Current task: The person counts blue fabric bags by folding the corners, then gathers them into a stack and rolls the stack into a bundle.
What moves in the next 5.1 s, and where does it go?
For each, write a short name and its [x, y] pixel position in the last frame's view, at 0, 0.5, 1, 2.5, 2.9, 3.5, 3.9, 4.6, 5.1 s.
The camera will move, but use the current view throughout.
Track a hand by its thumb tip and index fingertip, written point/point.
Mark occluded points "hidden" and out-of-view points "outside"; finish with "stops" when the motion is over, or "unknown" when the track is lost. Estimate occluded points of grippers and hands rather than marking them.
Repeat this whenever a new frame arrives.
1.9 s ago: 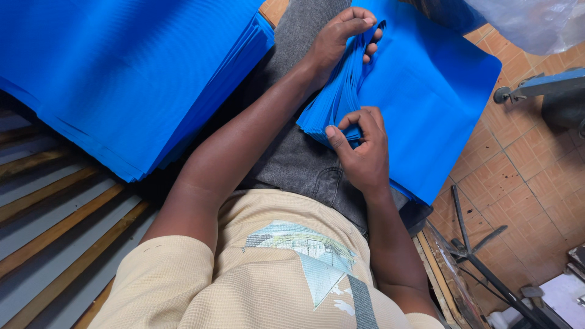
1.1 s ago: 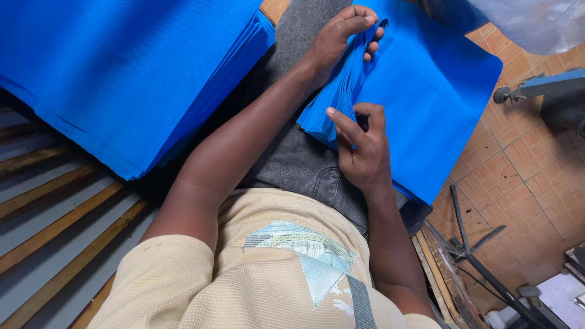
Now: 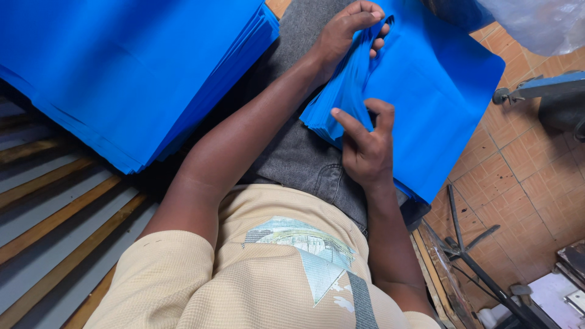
right hand: [352, 125]/[336, 110] [344, 123]/[330, 117] [339, 124]/[347, 123] [345, 127]/[333, 110] [341, 127]/[325, 115] [341, 128]/[326, 115] [342, 134]/[336, 122] [340, 128]/[324, 116] [341, 131]/[336, 121]

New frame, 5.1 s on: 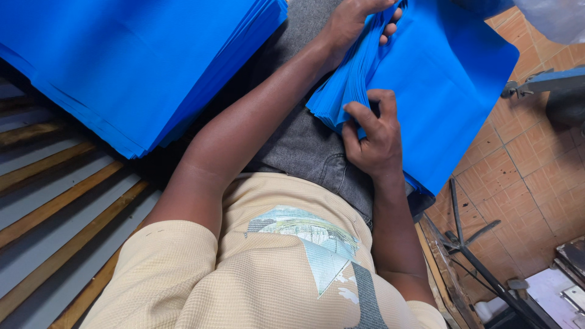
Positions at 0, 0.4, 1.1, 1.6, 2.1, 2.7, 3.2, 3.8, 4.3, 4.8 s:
right hand: [351, 118]/[346, 108] [350, 112]/[343, 103] [347, 114]/[336, 103] [350, 113]/[341, 99] [348, 115]/[334, 107] [347, 115]/[333, 103] [347, 113]/[349, 113] [345, 117]/[330, 104] [346, 113]/[351, 114] [347, 119]/[327, 103]

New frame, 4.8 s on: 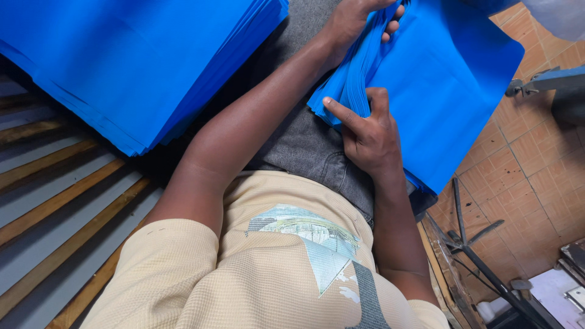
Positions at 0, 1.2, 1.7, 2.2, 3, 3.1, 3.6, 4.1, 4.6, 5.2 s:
right hand: [348, 116]/[328, 100] [340, 124]/[346, 109] [345, 113]/[326, 99] [348, 117]/[342, 107] [344, 113]/[321, 102] [345, 113]/[322, 103] [348, 117]/[336, 106] [348, 115]/[340, 118] [332, 121]/[340, 115] [344, 115]/[320, 104]

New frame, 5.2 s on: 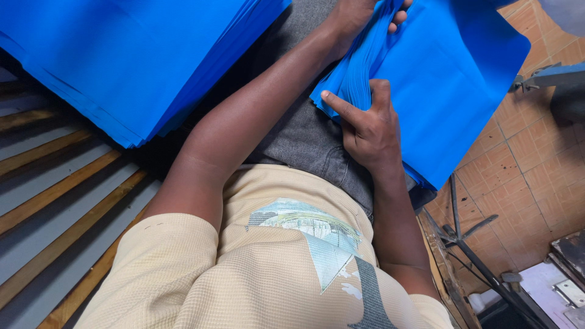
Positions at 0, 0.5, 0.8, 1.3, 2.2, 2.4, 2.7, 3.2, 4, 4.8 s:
right hand: [347, 107]/[324, 95] [345, 108]/[327, 98] [344, 110]/[335, 103] [335, 109]/[343, 102] [346, 110]/[331, 104] [346, 109]/[337, 105] [344, 108]/[339, 106] [348, 108]/[340, 115] [346, 107]/[322, 99] [343, 107]/[328, 101]

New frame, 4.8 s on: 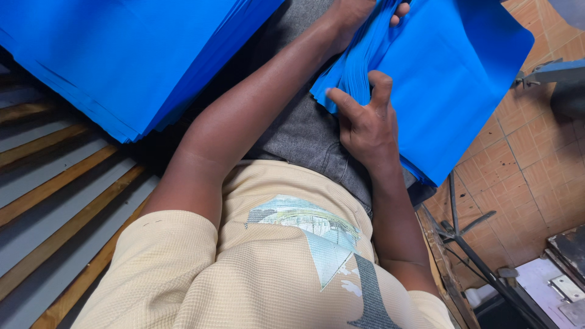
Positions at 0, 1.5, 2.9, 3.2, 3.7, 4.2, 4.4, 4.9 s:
right hand: [344, 102]/[329, 96] [338, 102]/[314, 89] [334, 93]/[319, 76] [333, 94]/[320, 84] [331, 94]/[320, 83] [331, 92]/[326, 91] [329, 90]/[323, 91] [327, 91]/[314, 87]

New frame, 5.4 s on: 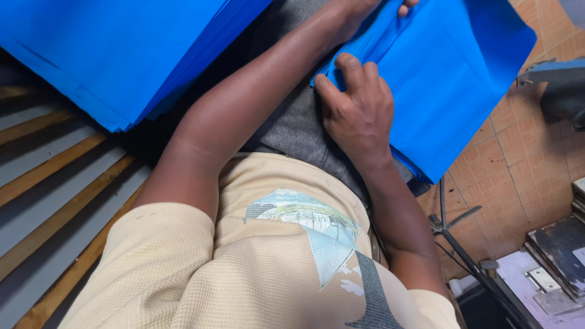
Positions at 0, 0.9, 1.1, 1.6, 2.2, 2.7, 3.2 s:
stack of blue fabric bags: [423, 47] [421, 48] [421, 48] [422, 47] [419, 48] [419, 49] [446, 63]
left hand: outside/[409, 0] outside outside outside outside outside outside
right hand: [337, 89]/[322, 79] [324, 94]/[312, 78] [327, 94]/[314, 83] [333, 90]/[327, 87] [341, 100]/[336, 98] [314, 98]/[312, 79] [355, 96]/[351, 85]

